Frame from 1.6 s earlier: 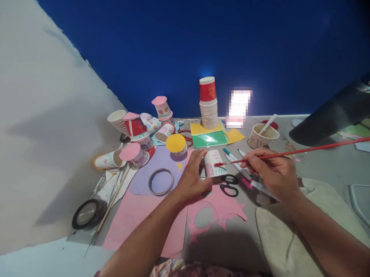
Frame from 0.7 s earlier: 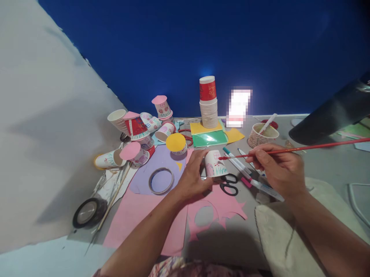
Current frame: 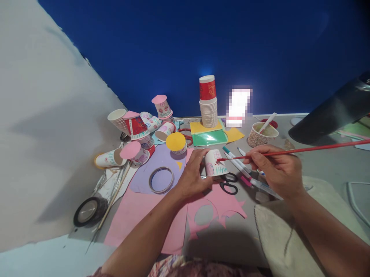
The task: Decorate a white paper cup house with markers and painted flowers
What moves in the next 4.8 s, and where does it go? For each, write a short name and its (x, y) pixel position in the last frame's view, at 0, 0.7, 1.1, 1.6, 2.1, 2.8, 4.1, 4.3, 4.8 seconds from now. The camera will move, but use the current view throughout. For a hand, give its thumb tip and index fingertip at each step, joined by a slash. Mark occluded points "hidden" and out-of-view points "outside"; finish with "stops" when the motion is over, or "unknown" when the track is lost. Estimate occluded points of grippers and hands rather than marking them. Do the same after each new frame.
long red paintbrush: (297, 151) (296, 153) (298, 152) (297, 151) (302, 148) (303, 147) (307, 146) stops
right hand: (251, 152)/(247, 158) (250, 156)/(245, 163) (255, 152)/(249, 158) (249, 154)/(245, 160) (256, 149)/(252, 155) (257, 149)/(253, 154) stops

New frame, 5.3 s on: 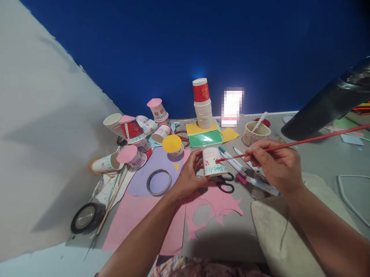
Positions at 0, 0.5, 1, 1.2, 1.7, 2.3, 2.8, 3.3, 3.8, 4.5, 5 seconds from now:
white decorated paper cup: (213, 162) (212, 162) (213, 163) (213, 163) (214, 163) (214, 163) (213, 162) (214, 162) (214, 163) (217, 165) (218, 168)
long red paintbrush: (295, 143) (295, 143) (294, 144) (295, 144) (298, 144) (299, 143) (298, 143) (299, 142) (298, 144) (270, 186) (245, 187)
left hand: (215, 180)/(208, 152) (213, 180)/(208, 152) (216, 181)/(208, 153) (215, 181)/(208, 153) (216, 181)/(209, 153) (215, 181)/(209, 152) (216, 180)/(208, 152) (216, 182)/(209, 152) (215, 180)/(209, 152) (217, 187)/(208, 154) (220, 188)/(215, 153)
right hand: (251, 147)/(248, 153) (253, 147)/(249, 153) (249, 148)/(246, 155) (250, 148)/(247, 155) (252, 146)/(250, 153) (254, 145)/(251, 152) (253, 147)/(250, 154) (254, 145)/(251, 152) (250, 149)/(248, 156) (228, 174)/(228, 148) (222, 183)/(218, 153)

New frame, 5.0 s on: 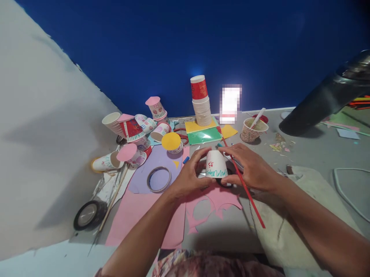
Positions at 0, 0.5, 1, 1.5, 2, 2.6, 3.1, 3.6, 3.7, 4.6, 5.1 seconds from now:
long red paintbrush: (243, 182) (288, 147) (283, 146) (279, 151) (282, 148) (283, 148) (287, 144) stops
right hand: (220, 178)/(216, 149) (252, 146)/(240, 150) (248, 152)/(242, 157) (241, 156)/(235, 163) (244, 154)/(238, 161) (245, 153)/(238, 160) (248, 151)/(243, 161) (244, 153)/(239, 160) stops

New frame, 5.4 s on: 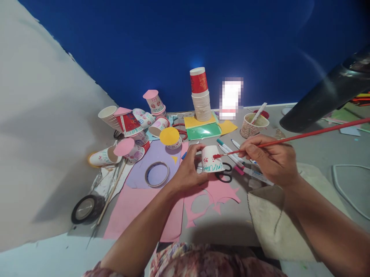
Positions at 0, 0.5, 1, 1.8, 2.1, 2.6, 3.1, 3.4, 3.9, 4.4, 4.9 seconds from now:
long red paintbrush: (291, 138) (294, 139) (295, 138) (291, 138) (295, 137) (294, 137) (294, 139) (298, 137) (298, 136) (298, 127) (296, 128)
left hand: (219, 177)/(208, 150) (218, 176)/(208, 149) (218, 176)/(208, 149) (215, 175)/(206, 148) stops
right hand: (246, 145)/(242, 155) (250, 144)/(242, 152) (252, 144)/(244, 152) (248, 146)/(240, 153) (252, 143)/(245, 151) (251, 144)/(244, 151) (248, 145)/(242, 153) (253, 144)/(245, 151) (253, 141)/(247, 150) (251, 135)/(250, 145) (249, 135)/(248, 146)

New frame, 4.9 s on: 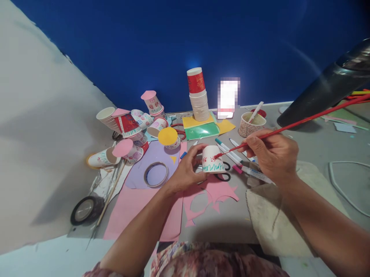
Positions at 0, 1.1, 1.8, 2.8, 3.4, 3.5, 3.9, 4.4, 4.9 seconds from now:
long red paintbrush: (291, 126) (297, 123) (297, 124) (299, 123) (297, 123) (295, 124) (296, 125) stops
right hand: (246, 134)/(245, 145) (253, 131)/(252, 141) (252, 134)/(251, 142) (253, 132)/(252, 140) (253, 133)/(252, 142) (250, 134)/(250, 143) (250, 134)/(248, 143) (253, 133)/(249, 142) (253, 131)/(250, 142)

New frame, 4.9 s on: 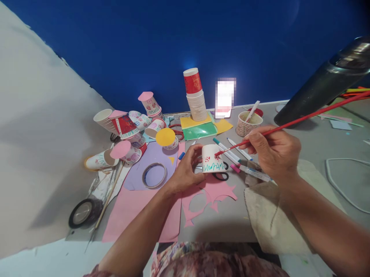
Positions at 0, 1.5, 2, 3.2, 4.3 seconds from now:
long red paintbrush: (292, 123) (294, 121) (300, 119) (312, 110) (306, 112)

